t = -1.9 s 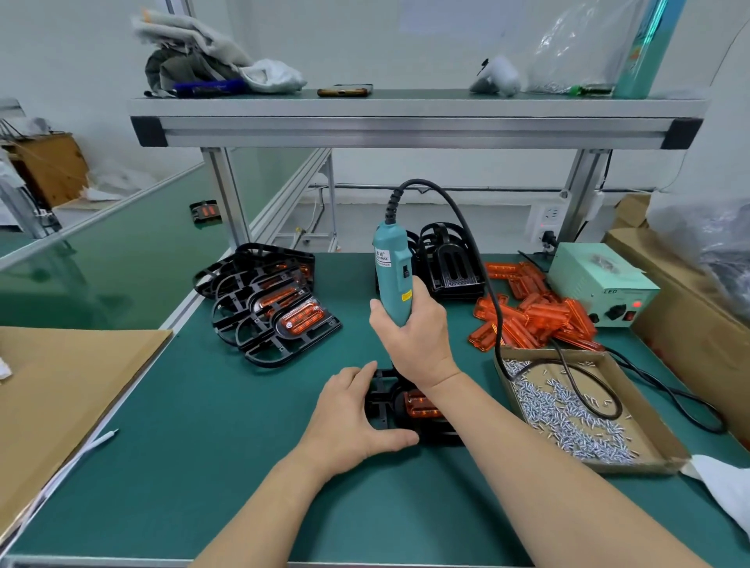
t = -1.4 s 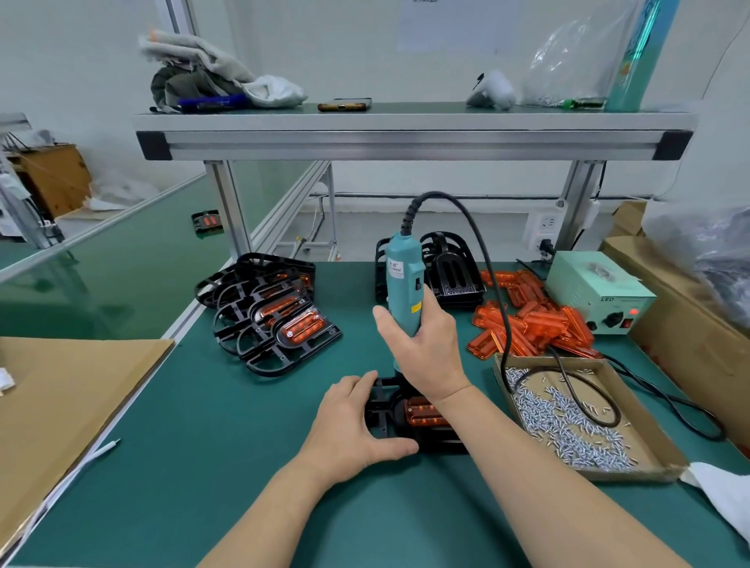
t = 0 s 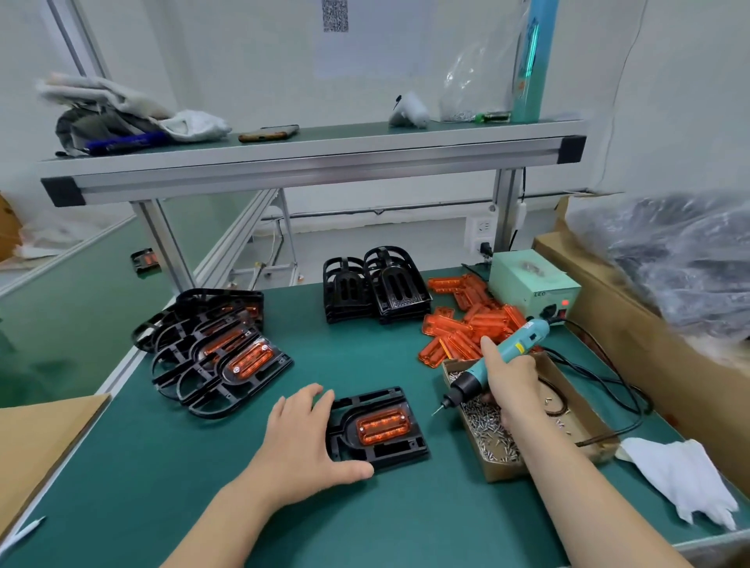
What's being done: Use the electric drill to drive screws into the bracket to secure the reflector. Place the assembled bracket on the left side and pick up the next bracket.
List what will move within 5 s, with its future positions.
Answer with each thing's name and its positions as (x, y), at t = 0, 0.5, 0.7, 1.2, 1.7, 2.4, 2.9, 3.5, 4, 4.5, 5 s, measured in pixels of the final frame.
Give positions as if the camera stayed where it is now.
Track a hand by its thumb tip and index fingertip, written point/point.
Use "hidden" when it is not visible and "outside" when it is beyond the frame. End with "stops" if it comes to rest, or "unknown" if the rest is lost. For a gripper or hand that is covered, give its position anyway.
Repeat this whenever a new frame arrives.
black bracket with orange reflector: (366, 432) (340, 400) (306, 381) (261, 370) (236, 360) (238, 364) (240, 360) (233, 364) stops
left hand: (371, 466)/(331, 383) (362, 430)/(322, 354) (332, 406)/(286, 344) (294, 391)/(239, 337) (263, 381)/(215, 322) (270, 380)/(215, 325) (294, 354)/(250, 312) (390, 308)/(383, 286) (392, 314)/(392, 291) (392, 311)/(394, 306) (398, 323)/(394, 322)
right hand: (485, 334)/(499, 358) (493, 338)/(495, 378) stops

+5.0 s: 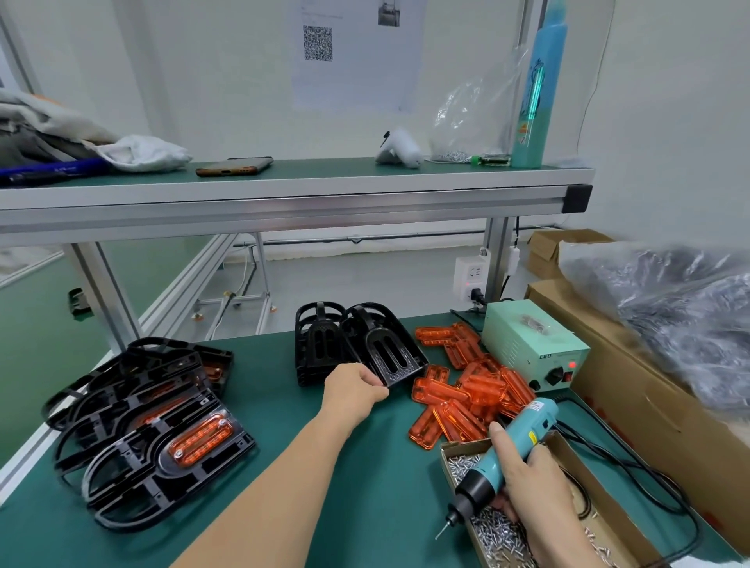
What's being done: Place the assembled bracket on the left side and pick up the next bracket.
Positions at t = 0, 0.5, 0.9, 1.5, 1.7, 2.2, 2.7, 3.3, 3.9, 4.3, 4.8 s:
black plastic bracket: (382, 344) (387, 351) (386, 355) (389, 383) (377, 424) (347, 538) (357, 555) (368, 550) (346, 557) (335, 559) (326, 563)
left hand: (384, 390)/(379, 389) (395, 397)/(385, 384) (404, 400)/(392, 392) (414, 414)/(393, 409) (410, 438)/(384, 432) (373, 474)/(368, 482) (396, 479)/(370, 490) (387, 493)/(378, 491) (346, 541)/(341, 464) outside/(327, 474) outside/(312, 533)
right hand: (490, 421)/(501, 461) (488, 422)/(499, 457) (490, 422)/(500, 457) (497, 415)/(502, 458) (496, 416)/(501, 457) (494, 416)/(503, 455) (507, 416)/(525, 447) (506, 418)/(521, 443) (362, 483)/(350, 453) (361, 508)/(351, 487) (358, 499)/(350, 483)

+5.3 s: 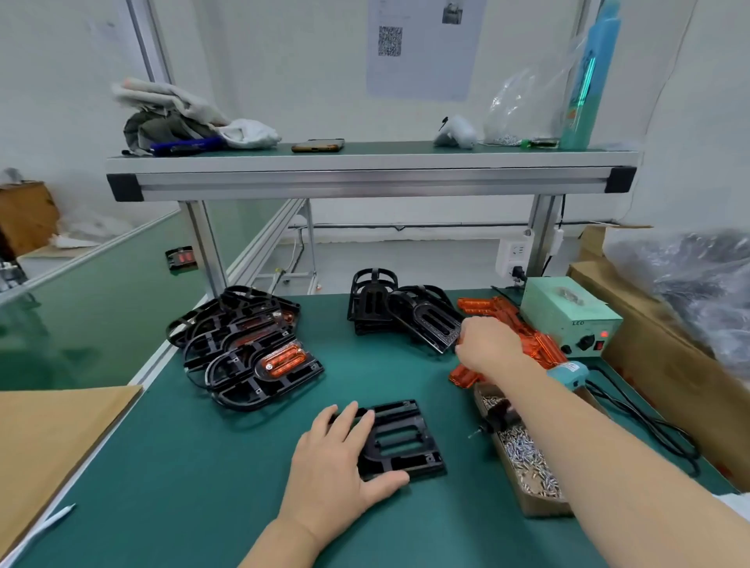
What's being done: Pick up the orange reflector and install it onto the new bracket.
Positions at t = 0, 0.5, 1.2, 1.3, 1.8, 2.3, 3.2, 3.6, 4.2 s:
black plastic bracket: (381, 443) (379, 442) (390, 457) stops
orange reflector: hidden (488, 358) (447, 341) (442, 343) (435, 348) (419, 381) (410, 448) (412, 452) (416, 452)
left hand: (406, 474)/(372, 407) (406, 473)/(374, 423) (413, 395)/(391, 346) (421, 374)/(403, 324) (416, 366)/(411, 333) (402, 389)/(396, 356) (390, 432)/(391, 431) (402, 434)/(402, 427) (428, 474)/(408, 440)
right hand: (468, 347)/(467, 347) (479, 359)/(492, 335) (454, 352)/(450, 319) (451, 356)/(445, 320) (442, 361)/(439, 326) (427, 395)/(420, 363) (418, 451)/(412, 423) (421, 436)/(410, 427) (534, 350)/(557, 354)

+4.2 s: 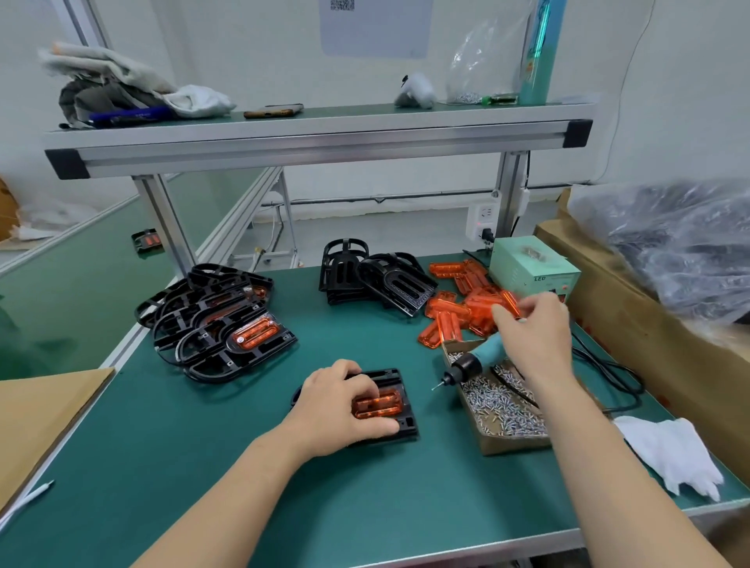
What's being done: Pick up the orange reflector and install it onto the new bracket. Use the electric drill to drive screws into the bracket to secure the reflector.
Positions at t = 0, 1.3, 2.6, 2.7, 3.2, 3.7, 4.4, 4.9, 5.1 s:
teal electric screwdriver: (492, 349) (540, 330) (484, 270) (482, 270) (470, 268) (475, 272) (453, 276) (434, 291) (432, 291)
small silver screw: hidden hidden (391, 361) (389, 361) (385, 366) (388, 362) (406, 382) (406, 391) (405, 391)
left hand: (396, 425)/(379, 398) (484, 389)/(486, 382) (394, 370)/(398, 364) (392, 371)/(395, 364) (386, 375)/(387, 367) (391, 375)/(388, 358) (370, 420)/(346, 368) (370, 441)/(328, 371) (370, 441)/(328, 371)
right hand: (495, 305)/(517, 307) (529, 300)/(496, 302) (459, 251)/(475, 258) (456, 250)/(471, 258) (442, 254)/(458, 262) (450, 258)/(462, 264) (425, 271)/(441, 276) (408, 292)/(423, 296) (406, 291)/(422, 296)

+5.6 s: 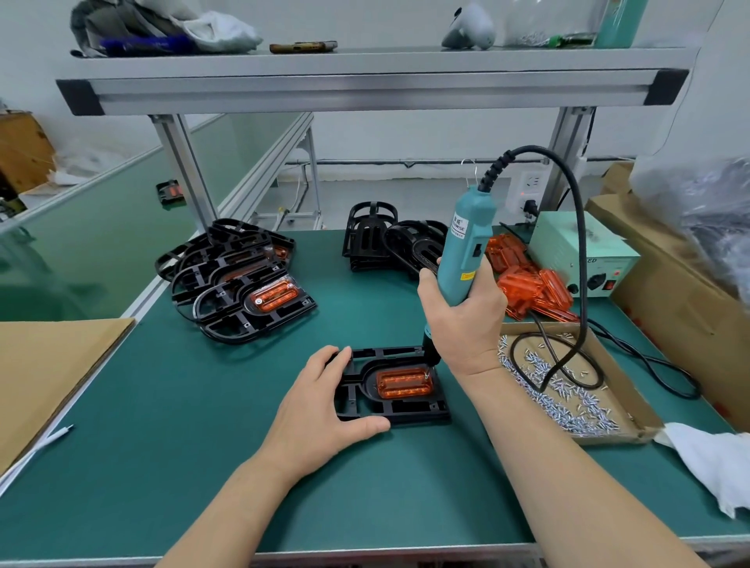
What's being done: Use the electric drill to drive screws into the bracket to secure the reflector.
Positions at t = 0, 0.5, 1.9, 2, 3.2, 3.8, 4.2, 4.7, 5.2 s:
teal electric screwdriver: (458, 269) (464, 271) (559, 308) (556, 310) (537, 322) stops
left hand: (387, 422)/(346, 342) (387, 419)/(348, 342) (386, 414)/(347, 336) (378, 397)/(347, 335) (493, 340)/(494, 338) (485, 339)/(494, 342) (491, 349)/(500, 348) (491, 344)/(499, 346) (495, 338)/(506, 340)
right hand: (426, 268)/(446, 273) (430, 276)/(447, 278) (544, 278)/(548, 290) (546, 282)/(547, 294) (523, 295)/(526, 307) stops

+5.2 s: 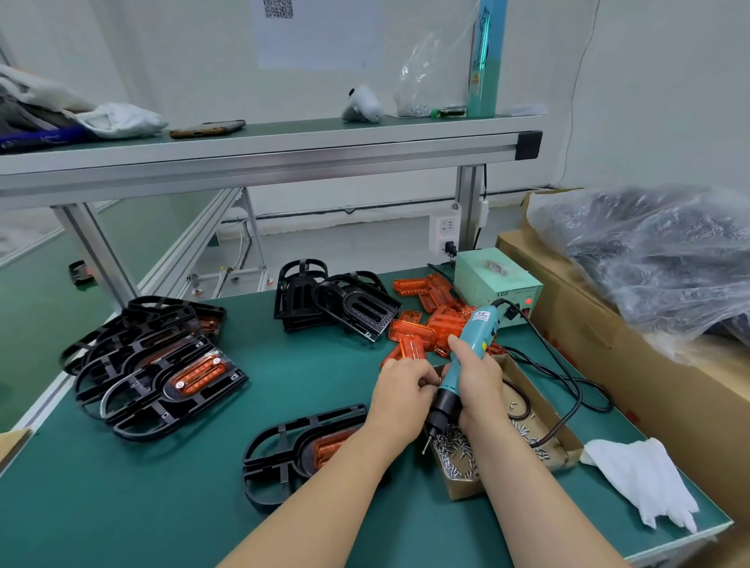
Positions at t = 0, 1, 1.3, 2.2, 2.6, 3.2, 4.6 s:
teal electric screwdriver: (463, 362) (461, 362) (461, 361) (450, 335) (439, 342) (417, 329) (325, 292)
black plastic bracket: (311, 452) (311, 452) (311, 452) (311, 452) (311, 452) (311, 452) (300, 471)
small silver screw: hidden hidden hidden (371, 379) (362, 378) (339, 389) (306, 417)
left hand: (428, 384)/(438, 384) (418, 400)/(424, 403) (410, 417)/(422, 414) (374, 382)/(371, 377) (361, 381)/(362, 381) (338, 393)/(339, 396) (328, 471)/(284, 384)
right hand: (447, 338)/(450, 350) (445, 337)/(449, 351) (445, 335)/(449, 350) (446, 312)/(448, 328) (438, 318)/(438, 335) (411, 310)/(418, 322) (295, 285)/(317, 296)

